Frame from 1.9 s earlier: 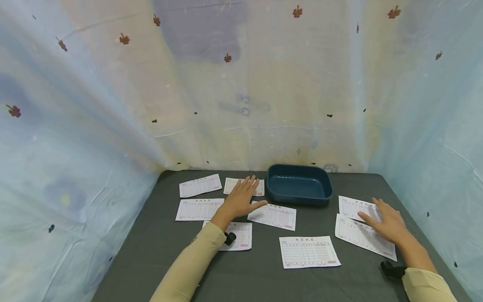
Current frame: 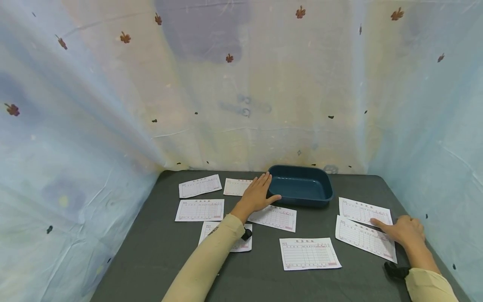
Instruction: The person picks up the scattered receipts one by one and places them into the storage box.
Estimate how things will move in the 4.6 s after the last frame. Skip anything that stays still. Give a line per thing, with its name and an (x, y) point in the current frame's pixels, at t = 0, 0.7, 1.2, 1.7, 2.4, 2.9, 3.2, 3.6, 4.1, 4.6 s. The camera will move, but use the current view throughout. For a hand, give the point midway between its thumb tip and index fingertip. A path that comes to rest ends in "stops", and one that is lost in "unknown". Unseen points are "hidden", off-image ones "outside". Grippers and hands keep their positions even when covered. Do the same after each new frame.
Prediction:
white paper receipt: (365, 212) (365, 213) (366, 213) (367, 205) (371, 190) (369, 182) (357, 181) (342, 180) (326, 180) (312, 181)
right hand: (389, 224) (386, 224) (394, 221) (396, 210) (399, 200) (395, 193) (383, 189) (366, 186) (348, 185) (332, 183)

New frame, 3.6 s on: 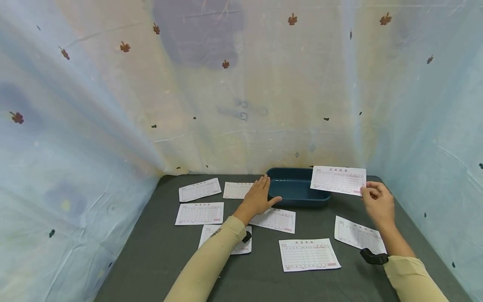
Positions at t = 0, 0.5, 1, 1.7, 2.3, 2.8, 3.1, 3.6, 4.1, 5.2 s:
white paper receipt: (338, 180) (323, 181) (309, 181) (298, 182) (295, 184) (294, 186) (295, 189) stops
right hand: (362, 186) (345, 185) (329, 184) (316, 184) (312, 185) (312, 186) (314, 186) (316, 186) (328, 191) (352, 213)

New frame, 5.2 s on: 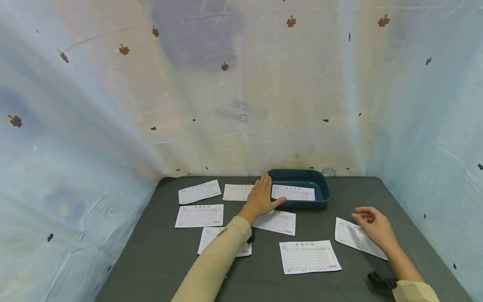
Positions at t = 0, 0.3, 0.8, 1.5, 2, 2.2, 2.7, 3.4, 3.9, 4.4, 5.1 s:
white paper receipt: (361, 237) (361, 237) (361, 237) (361, 237) (361, 237) (361, 237) (370, 239) (358, 233) (350, 216) (352, 205) (356, 190)
right hand: (353, 215) (361, 219) (374, 224) (381, 235) (387, 245) (386, 247) (384, 246) (381, 235) (380, 222) (381, 216) (385, 201)

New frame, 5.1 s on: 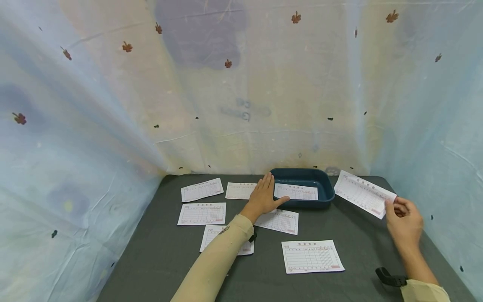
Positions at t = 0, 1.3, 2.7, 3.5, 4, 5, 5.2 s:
white paper receipt: (365, 195) (326, 184) (300, 188) (299, 190) (296, 193) stops
right hand: (390, 201) (348, 185) (317, 184) (317, 184) (318, 183) (324, 201) (326, 211)

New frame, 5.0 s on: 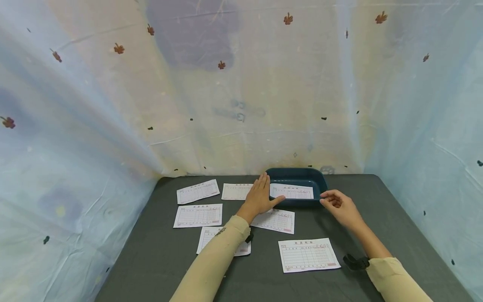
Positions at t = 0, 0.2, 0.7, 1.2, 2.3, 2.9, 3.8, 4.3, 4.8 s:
white paper receipt: (309, 255) (309, 255) (309, 255) (309, 255) (308, 255) (309, 252) (310, 235) (315, 220) (319, 208)
right hand: (319, 199) (321, 210) (325, 231) (326, 240) (326, 250) (328, 245) (331, 233) (337, 217) (342, 205)

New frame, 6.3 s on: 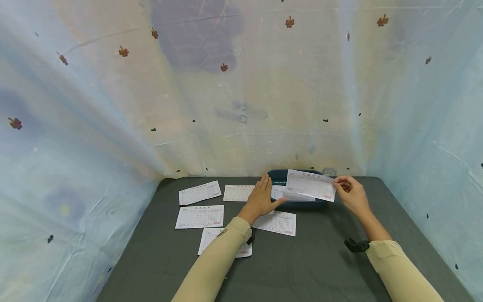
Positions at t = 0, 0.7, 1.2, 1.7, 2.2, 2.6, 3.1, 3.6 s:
white paper receipt: (311, 185) (301, 187) (297, 189) (295, 189) stops
right hand: (332, 184) (321, 184) (314, 184) (313, 185) (314, 184) (313, 185) (308, 194) (307, 209)

